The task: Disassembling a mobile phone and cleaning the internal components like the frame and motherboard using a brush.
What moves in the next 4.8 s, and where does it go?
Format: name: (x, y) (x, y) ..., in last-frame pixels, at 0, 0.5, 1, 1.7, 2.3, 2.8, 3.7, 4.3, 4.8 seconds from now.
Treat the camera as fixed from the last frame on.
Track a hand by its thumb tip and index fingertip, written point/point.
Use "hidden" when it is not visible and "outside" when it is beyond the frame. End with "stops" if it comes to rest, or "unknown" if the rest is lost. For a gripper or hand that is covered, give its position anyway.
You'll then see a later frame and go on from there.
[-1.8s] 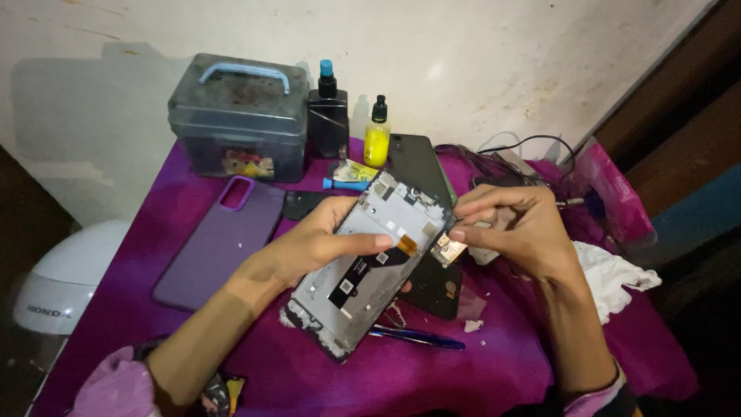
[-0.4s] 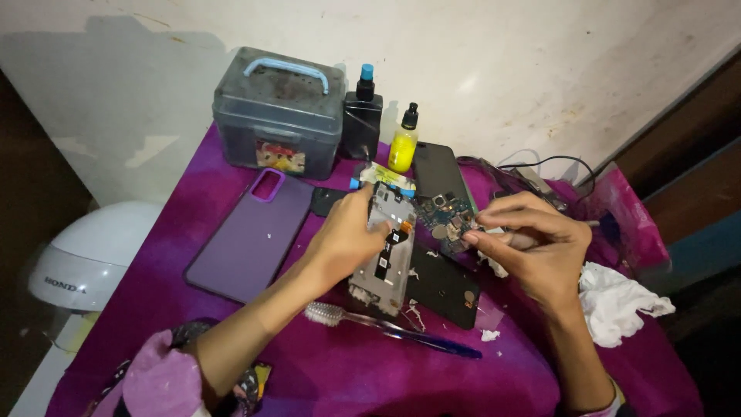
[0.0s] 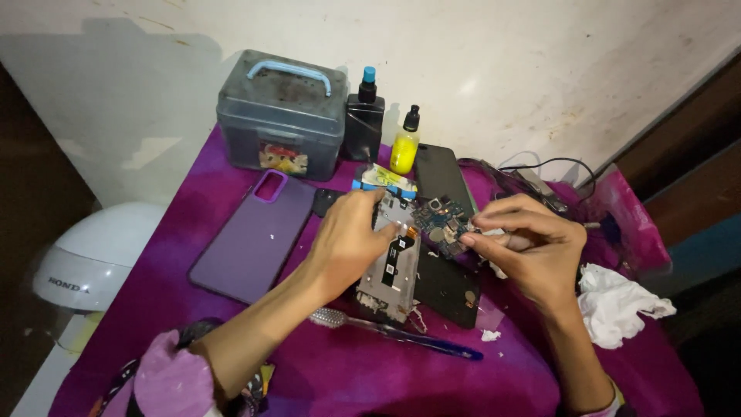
phone motherboard: (445, 224) (444, 224) (430, 234) (427, 224) (423, 224) (424, 221) (433, 224) stops
left hand: (397, 225)/(382, 193) (380, 214)/(378, 190) (421, 222)/(429, 209) (421, 222)/(419, 196) (416, 217)/(414, 196) (422, 215)/(418, 192) (425, 221)/(425, 197) (425, 224)/(430, 201) (426, 226)/(431, 202)
right hand: (464, 239)/(480, 219) (465, 240)/(479, 220) (460, 250)/(449, 245) (456, 229)/(467, 225) (454, 227)/(465, 221) (452, 230)/(462, 222) (444, 237)/(458, 224) stops

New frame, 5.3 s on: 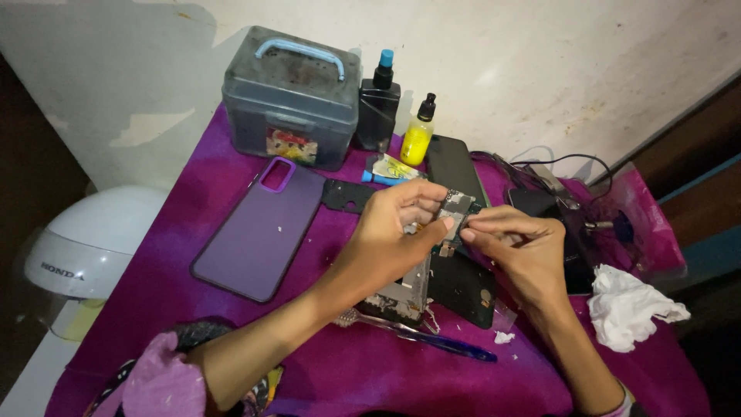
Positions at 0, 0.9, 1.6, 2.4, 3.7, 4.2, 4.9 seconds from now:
phone motherboard: (456, 220) (455, 216) (457, 218) (461, 220) (464, 227) (462, 232) (459, 238)
left hand: (447, 220)/(449, 195) (446, 217)/(446, 194) (455, 219)/(455, 200) (466, 225)/(467, 207) (469, 246)/(471, 210) (466, 242)/(481, 211) (467, 246)/(476, 227)
right hand: (463, 235)/(472, 222) (470, 232)/(481, 216) (464, 232)/(478, 221) (470, 240)/(476, 223) (467, 250)/(477, 246) (466, 252)/(471, 239) (462, 253)/(468, 248)

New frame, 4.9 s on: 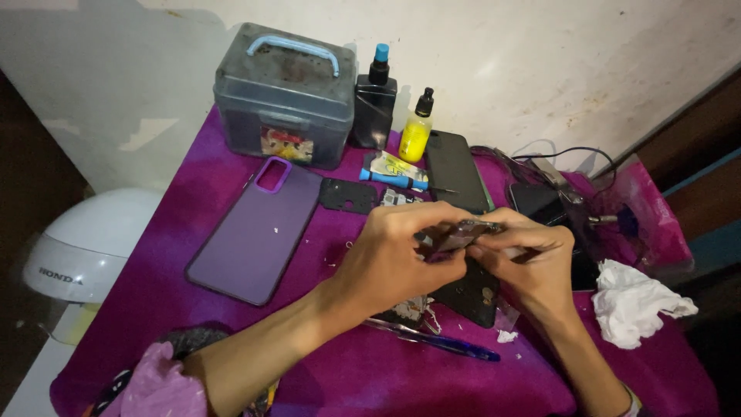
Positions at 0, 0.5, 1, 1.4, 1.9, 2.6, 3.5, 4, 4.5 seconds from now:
phone motherboard: (459, 236) (460, 238) (457, 238) (458, 238) (455, 236) (445, 279) (465, 242) (466, 240) (465, 233)
left hand: (467, 245)/(476, 226) (467, 250)/(477, 223) (460, 249)/(473, 229) (458, 248)/(470, 226) (463, 248)/(468, 212) (457, 284)/(446, 246) (484, 273)/(468, 219) (474, 254)/(465, 246) (470, 245)/(460, 243)
right hand: (462, 252)/(468, 246) (468, 255)/(475, 247) (466, 256)/(472, 250) (465, 257)/(474, 249) (495, 239)/(511, 222) (478, 282)/(466, 278) (481, 245)/(483, 241) (482, 253)/(477, 248) (482, 244)/(472, 243)

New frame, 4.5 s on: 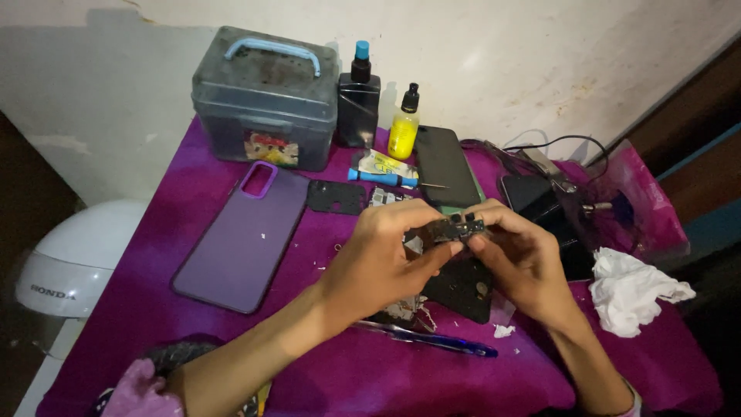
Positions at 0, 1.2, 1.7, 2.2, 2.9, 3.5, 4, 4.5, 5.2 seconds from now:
phone frame with black ribbon cable: (389, 259) (389, 259) (389, 259) (389, 259) (389, 259) (390, 253) (390, 245) (393, 234) (409, 244)
phone motherboard: (452, 229) (456, 230) (450, 214) (449, 210) (456, 211) (446, 192) (436, 192) (455, 175) (447, 180)
left hand: (456, 242)/(446, 241) (464, 243)/(460, 239) (460, 227)/(456, 216) (463, 233)/(457, 208) (445, 199)/(439, 192) (398, 238)/(358, 207) (401, 228)/(378, 191) (409, 209)/(396, 164) (425, 218)/(411, 171)
right hand: (470, 239)/(460, 239) (470, 248)/(474, 235) (470, 242)/(473, 233) (471, 230)/(473, 227) (473, 227)/(473, 222) (467, 206)/(467, 204) (460, 205)/(458, 203) (481, 192)/(479, 189) (472, 198)/(477, 188)

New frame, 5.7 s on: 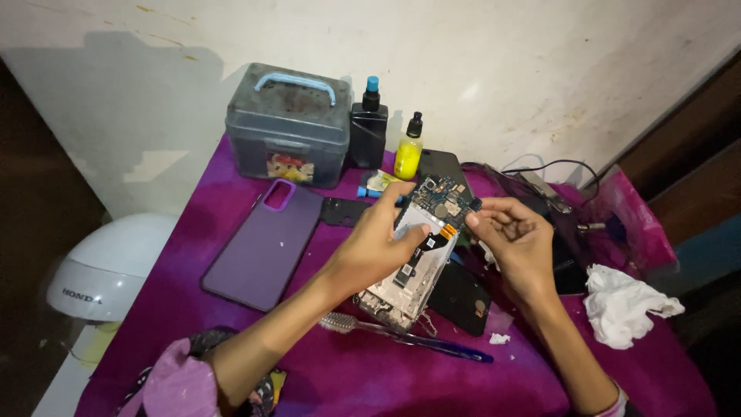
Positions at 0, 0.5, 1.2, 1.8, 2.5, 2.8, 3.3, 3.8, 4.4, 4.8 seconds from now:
left hand: (429, 226)/(414, 185) (430, 226)/(421, 185) (430, 230)/(418, 189) (425, 220)/(416, 187) (424, 216)/(423, 191) (421, 213)/(425, 192) (420, 215)/(427, 203) (434, 210)/(444, 211) (428, 211)/(439, 215) (426, 214)/(437, 219)
right hand: (467, 218)/(477, 205) (474, 218)/(485, 198) (468, 222)/(482, 207) (470, 222)/(484, 211) (467, 222)/(478, 200) (464, 226)/(474, 203) (465, 227)/(477, 204) (463, 230)/(474, 207) (466, 230)/(474, 205) (458, 230)/(469, 207)

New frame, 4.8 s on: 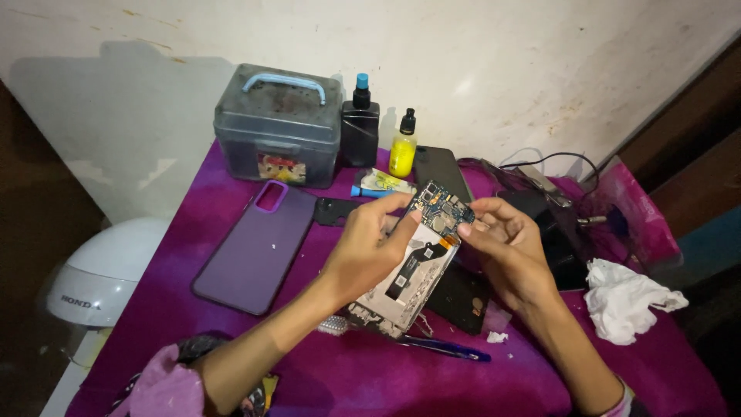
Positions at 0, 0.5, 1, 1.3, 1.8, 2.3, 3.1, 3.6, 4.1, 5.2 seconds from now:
left hand: (416, 213)/(428, 218) (428, 217)/(435, 211) (424, 213)/(428, 208) (424, 214)/(427, 209) (433, 213)/(433, 208) (420, 210)/(421, 206) (429, 217)/(431, 212) stops
right hand: (450, 228)/(462, 204) (453, 225)/(457, 204) (455, 229)/(447, 228) (458, 225)/(450, 229) (457, 220)/(451, 231) (449, 227)/(445, 223) (456, 238)/(459, 229) (451, 233)/(450, 219) (454, 234)/(454, 224) (445, 234)/(442, 218)

